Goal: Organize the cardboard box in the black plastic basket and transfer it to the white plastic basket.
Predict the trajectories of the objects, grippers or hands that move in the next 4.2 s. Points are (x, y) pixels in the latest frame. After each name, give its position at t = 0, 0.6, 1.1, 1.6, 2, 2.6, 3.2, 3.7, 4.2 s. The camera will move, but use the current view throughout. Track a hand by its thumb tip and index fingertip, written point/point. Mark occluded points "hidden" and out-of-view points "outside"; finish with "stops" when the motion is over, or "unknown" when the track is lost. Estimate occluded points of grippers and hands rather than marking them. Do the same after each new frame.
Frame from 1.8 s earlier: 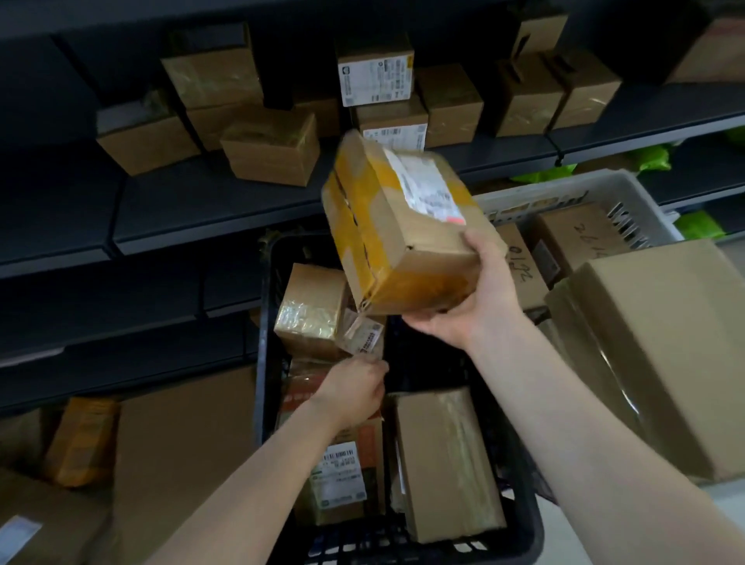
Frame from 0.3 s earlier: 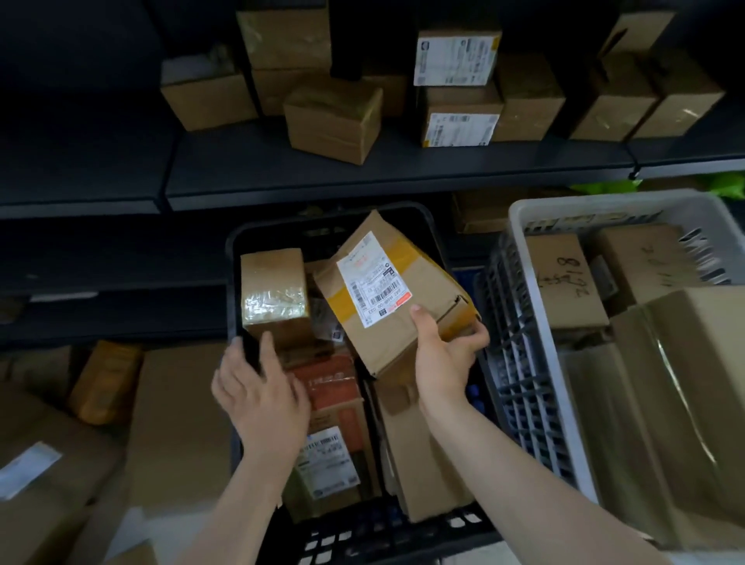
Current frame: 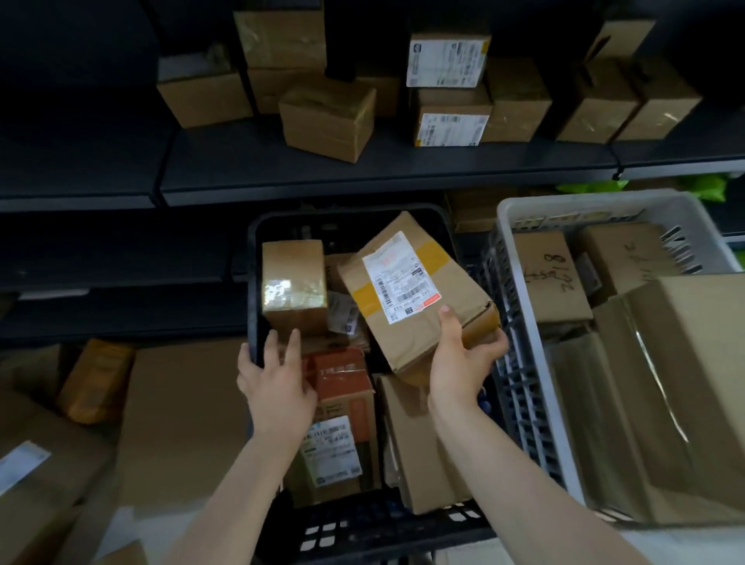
cardboard box with yellow tape: (417, 297) (479, 313) (478, 310) (483, 314) (474, 307) (453, 298) (442, 306) (458, 349) (458, 349)
small clear-taped cardboard box: (294, 285) (294, 285) (294, 285) (294, 285) (294, 285) (294, 285) (294, 285) (389, 228) (467, 279)
BOR-printed box with slanted label: (342, 312) (342, 312) (403, 300) (383, 303) (381, 301) (375, 302) (370, 308) (376, 303) (376, 303)
left hand: (300, 381)/(290, 327) (407, 366)/(419, 346) (416, 347)/(412, 338) (415, 333)/(409, 308) (412, 335)/(408, 310) (417, 321)/(409, 293) (422, 339)/(425, 312) (392, 263)/(356, 222) (452, 326)/(448, 326)
right hand: (445, 308)/(497, 322) (505, 325)/(521, 370) (500, 309)/(511, 361) (507, 319)/(511, 358) (503, 309)/(526, 359) (468, 331)/(479, 336) (454, 354)/(440, 313) (399, 243)/(404, 246) (472, 299)/(462, 295)

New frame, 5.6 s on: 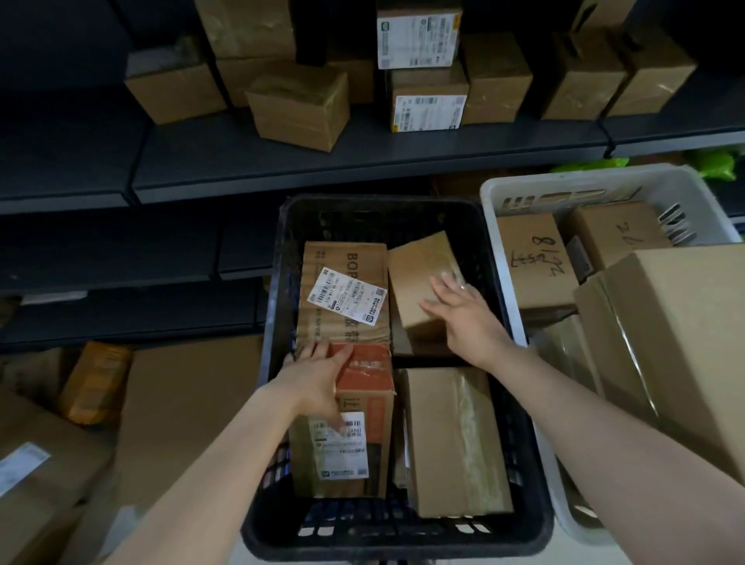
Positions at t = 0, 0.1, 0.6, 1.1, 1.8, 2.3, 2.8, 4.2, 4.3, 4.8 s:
small clear-taped cardboard box: (426, 283) (437, 279) stops
orange-printed cardboard box: (343, 419) (347, 422) (347, 432) (358, 422) (355, 427) (354, 420) (367, 357) (344, 271) stops
plain cardboard box with label on one side: (675, 355) (675, 355) (675, 355) (675, 355) (675, 355) (675, 355) (675, 355) outside (692, 357) (339, 488)
left hand: (347, 433)/(351, 338) (350, 427)/(353, 337) (355, 376)/(358, 354) (356, 333)/(351, 345) (350, 385)/(304, 352) (365, 400)/(315, 356) (330, 322)/(317, 336) outside/(678, 271) (585, 267)/(522, 214) (324, 427)/(307, 399)
right hand: (457, 326)/(421, 294) (462, 323)/(434, 292) (360, 385)/(364, 345) (367, 346)/(363, 335) (349, 391)/(367, 331) (341, 370)/(359, 328) (360, 276)/(388, 252) outside (697, 281)/(665, 303) (369, 439)/(366, 413)

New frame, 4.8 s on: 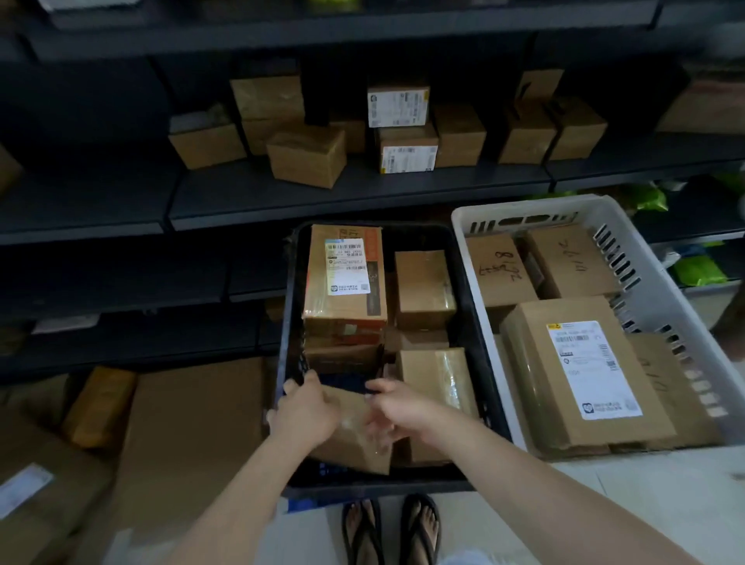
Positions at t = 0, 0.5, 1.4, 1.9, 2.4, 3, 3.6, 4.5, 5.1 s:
plain cardboard box with label on one side: (347, 429) (344, 440) (349, 413) (366, 410) (366, 410) hidden hidden hidden hidden
cardboard box with large white label: (584, 370) (584, 370) (584, 368) (569, 367) (431, 328) (342, 404) (335, 403) stops
left hand: (333, 393)/(318, 377) (341, 452)/(362, 394) (355, 466)/(345, 415) (538, 370)/(523, 340) (394, 307)/(401, 302) (319, 385)/(308, 386) (381, 411)/(353, 364) (369, 329)/(350, 274) (347, 327)/(333, 278)
right hand: (369, 400)/(365, 386) (469, 349)/(460, 340) (583, 327)/(608, 316) (567, 331)/(573, 345) (445, 289)/(446, 301) (366, 372)/(377, 374) (398, 411)/(392, 366) (368, 281)/(374, 273) (375, 281)/(385, 270)

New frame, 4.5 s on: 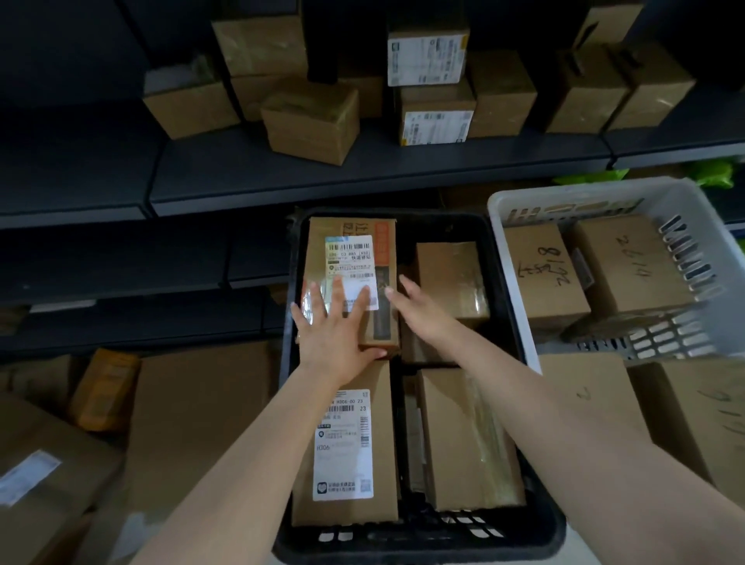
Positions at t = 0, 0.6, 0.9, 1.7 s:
orange-printed cardboard box: (352, 283) (348, 282) (354, 294) (382, 322)
left hand: (388, 347)/(365, 279) (361, 343)/(345, 285) (355, 358)/(339, 304) (359, 527)/(277, 515)
right hand: (388, 291)/(394, 276) (396, 290)/(407, 272) (483, 317)/(480, 305) (629, 529)/(593, 508)

